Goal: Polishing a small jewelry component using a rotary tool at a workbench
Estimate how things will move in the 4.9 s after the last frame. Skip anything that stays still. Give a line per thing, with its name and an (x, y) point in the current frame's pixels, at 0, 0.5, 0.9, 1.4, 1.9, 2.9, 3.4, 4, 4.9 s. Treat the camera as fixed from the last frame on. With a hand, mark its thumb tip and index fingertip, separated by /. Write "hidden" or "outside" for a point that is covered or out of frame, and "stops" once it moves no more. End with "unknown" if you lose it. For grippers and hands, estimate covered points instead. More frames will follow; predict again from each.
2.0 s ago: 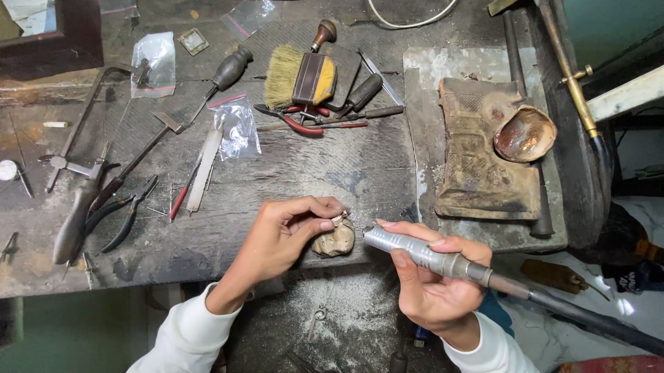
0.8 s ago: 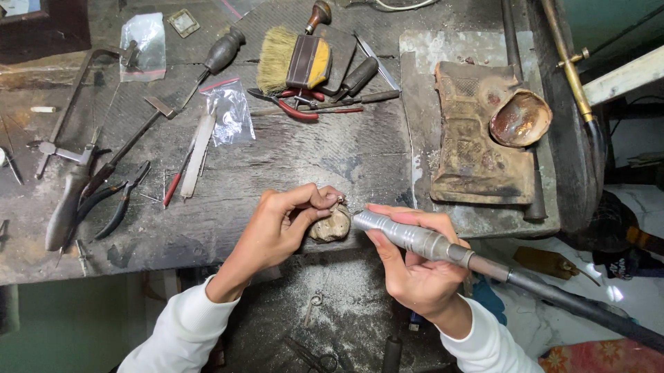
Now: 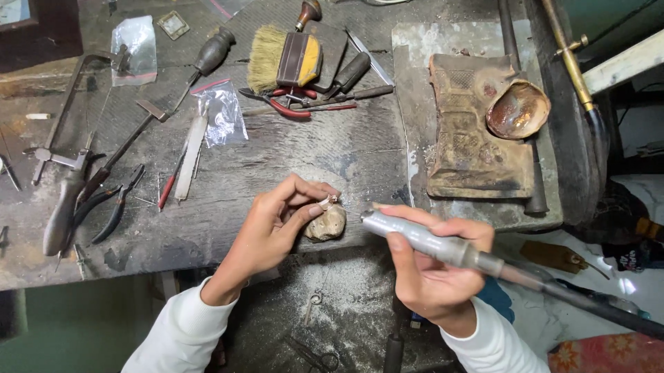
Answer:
silver rotary tool handpiece: (427, 240) (426, 237) (413, 241) (406, 232) (402, 234) (424, 237) (429, 238) (428, 236) (415, 235)
small silver ring: (329, 201) (329, 204) (329, 201) (330, 202) (330, 204) (322, 197) (310, 190) (307, 190) (329, 200)
left hand: (321, 207)/(324, 202) (321, 208)/(335, 196) (323, 209)/(328, 198) (319, 208)/(316, 213) (321, 210)/(318, 214) (319, 210)/(321, 190) (304, 196)/(312, 181) (299, 193)/(311, 183) (320, 207)/(320, 205)
right hand: (393, 236)/(439, 232) (402, 238)/(444, 238) (383, 239)/(418, 235) (365, 229)/(396, 216) (358, 235)/(384, 217) (395, 234)/(438, 234) (400, 235)/(441, 233) (402, 234)/(444, 235) (387, 234)/(424, 230)

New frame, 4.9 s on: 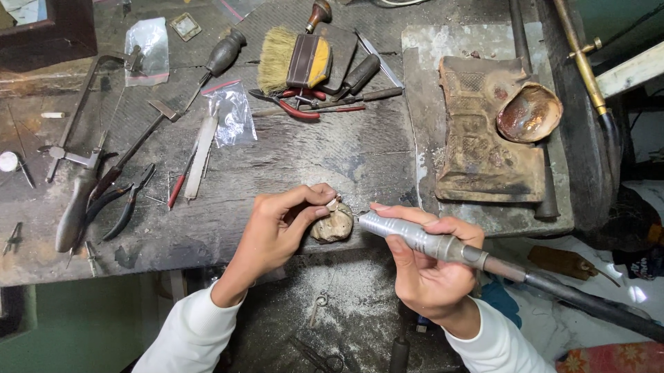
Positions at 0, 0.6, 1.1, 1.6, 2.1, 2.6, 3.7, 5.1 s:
silver rotary tool handpiece: (421, 238) (420, 233) (409, 232) (411, 225) (426, 237) (421, 242) (422, 241) (414, 241)
right hand: (393, 238)/(430, 233) (392, 235)/(430, 228) (371, 235)/(399, 218) (374, 228)/(397, 210) (392, 240)/(430, 229) (390, 245)/(420, 233) (390, 242)/(422, 232) (372, 239)/(400, 227)

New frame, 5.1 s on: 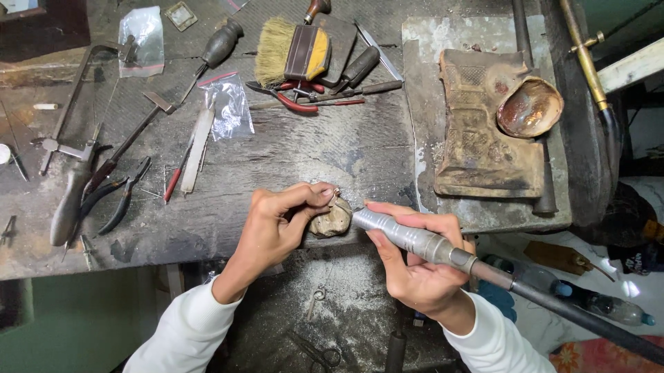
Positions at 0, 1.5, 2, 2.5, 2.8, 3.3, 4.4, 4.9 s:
silver rotary tool handpiece: (413, 238) (442, 230) (417, 238) (398, 241) (400, 244) (416, 241) (447, 246) (425, 253)
small silver ring: (334, 196) (332, 196) (335, 196) (334, 195) (334, 197) (333, 196) (294, 192) (294, 192)
left hand: (322, 204)/(325, 208) (328, 206)/(331, 190) (322, 203)/(321, 205) (319, 203)/(322, 205) (324, 203)/(322, 207) (322, 203)/(318, 207) (300, 235)/(296, 221) (211, 174)/(183, 155)
right hand: (370, 236)/(399, 224) (420, 233)/(462, 235) (386, 237)/(421, 229) (361, 237)/(390, 226) (360, 239)/(391, 228) (382, 240)/(417, 234) (417, 242)/(459, 238) (398, 258)/(433, 246)

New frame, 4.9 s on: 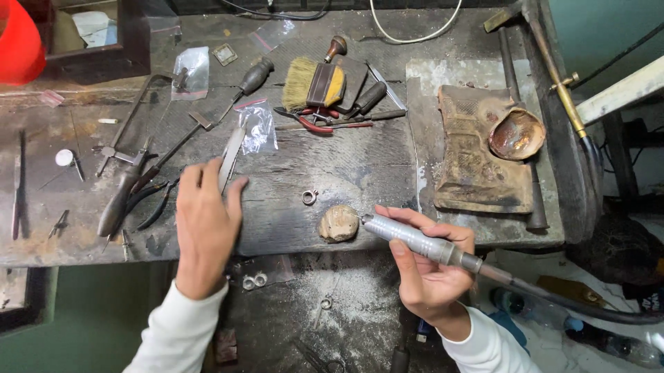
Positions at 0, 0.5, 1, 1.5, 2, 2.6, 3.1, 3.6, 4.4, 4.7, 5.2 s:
silver rotary tool handpiece: (420, 241) (402, 241) (425, 232) (435, 234) (428, 234) (418, 235) (412, 239) (411, 238) (422, 239) (426, 232) (417, 237)
small silver ring: (309, 197) (309, 197) (309, 197) (345, 203) stops
flat pale grey file: (229, 161) (327, 212) (253, 179) stops
left hand: (242, 178)/(221, 161) (317, 234)/(323, 232) (265, 194)/(254, 172) (341, 208)/(348, 192) (342, 213)/(340, 214) stops
right hand: (398, 245)/(427, 236) (383, 247)/(405, 232) (408, 234)/(437, 225) (415, 234)/(448, 228) (406, 234)/(437, 230) (394, 232)/(422, 229) (375, 236)/(398, 224) (375, 234)/(396, 222) (386, 232)/(407, 221) (401, 235)/(430, 224) (391, 237)/(416, 230)

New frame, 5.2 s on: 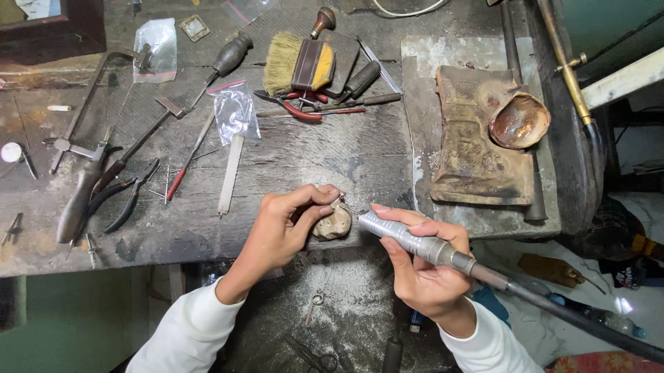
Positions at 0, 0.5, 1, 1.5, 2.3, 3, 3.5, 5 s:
silver rotary tool handpiece: (416, 241) (418, 247) (405, 242) (406, 242) (429, 248) (404, 249) (399, 249) (434, 241)
left hand: (328, 208)/(330, 207) (329, 208)/(329, 208) (328, 206)/(329, 209) (328, 208)/(330, 211) (328, 208)/(327, 207) (328, 209)/(330, 209) (330, 209)/(330, 210) (326, 213)/(328, 194)
right hand: (387, 241)/(415, 234) (389, 246)/(420, 240) (367, 239)/(387, 222) (368, 237)/(386, 219) (392, 239)/(416, 231) (365, 245)/(387, 228) (360, 244)/(378, 226) (402, 234)/(443, 224)

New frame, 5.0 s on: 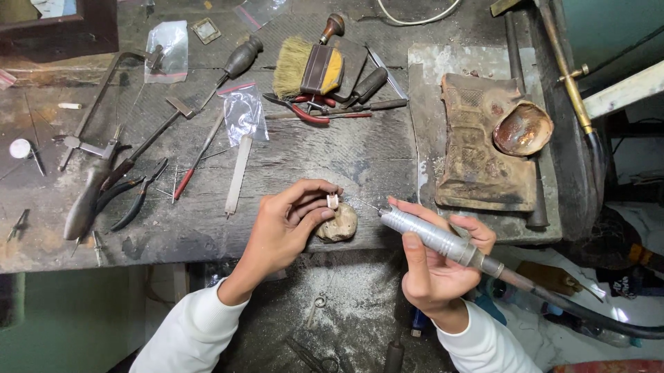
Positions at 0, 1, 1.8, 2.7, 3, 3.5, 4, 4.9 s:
silver rotary tool handpiece: (440, 240) (437, 239) (425, 242) (407, 250) (407, 247) (408, 245) (443, 235) (436, 231)
small silver ring: (333, 201) (316, 186) (342, 200) (344, 198) (344, 197) (344, 199) (336, 197) (333, 196)
left hand: (332, 212)/(334, 193) (309, 191)/(321, 179) (334, 205)/(348, 191) (333, 207)/(339, 206) (335, 208)/(339, 206) (335, 210)/(339, 207) (332, 207)/(335, 190) (332, 205)/(334, 187)
right hand: (408, 234)/(449, 224) (408, 234)/(447, 222) (396, 239)/(434, 236) (368, 240)/(389, 228) (369, 240)/(390, 225) (368, 239)/(387, 223) (411, 230)/(451, 227) (408, 229)/(447, 225)

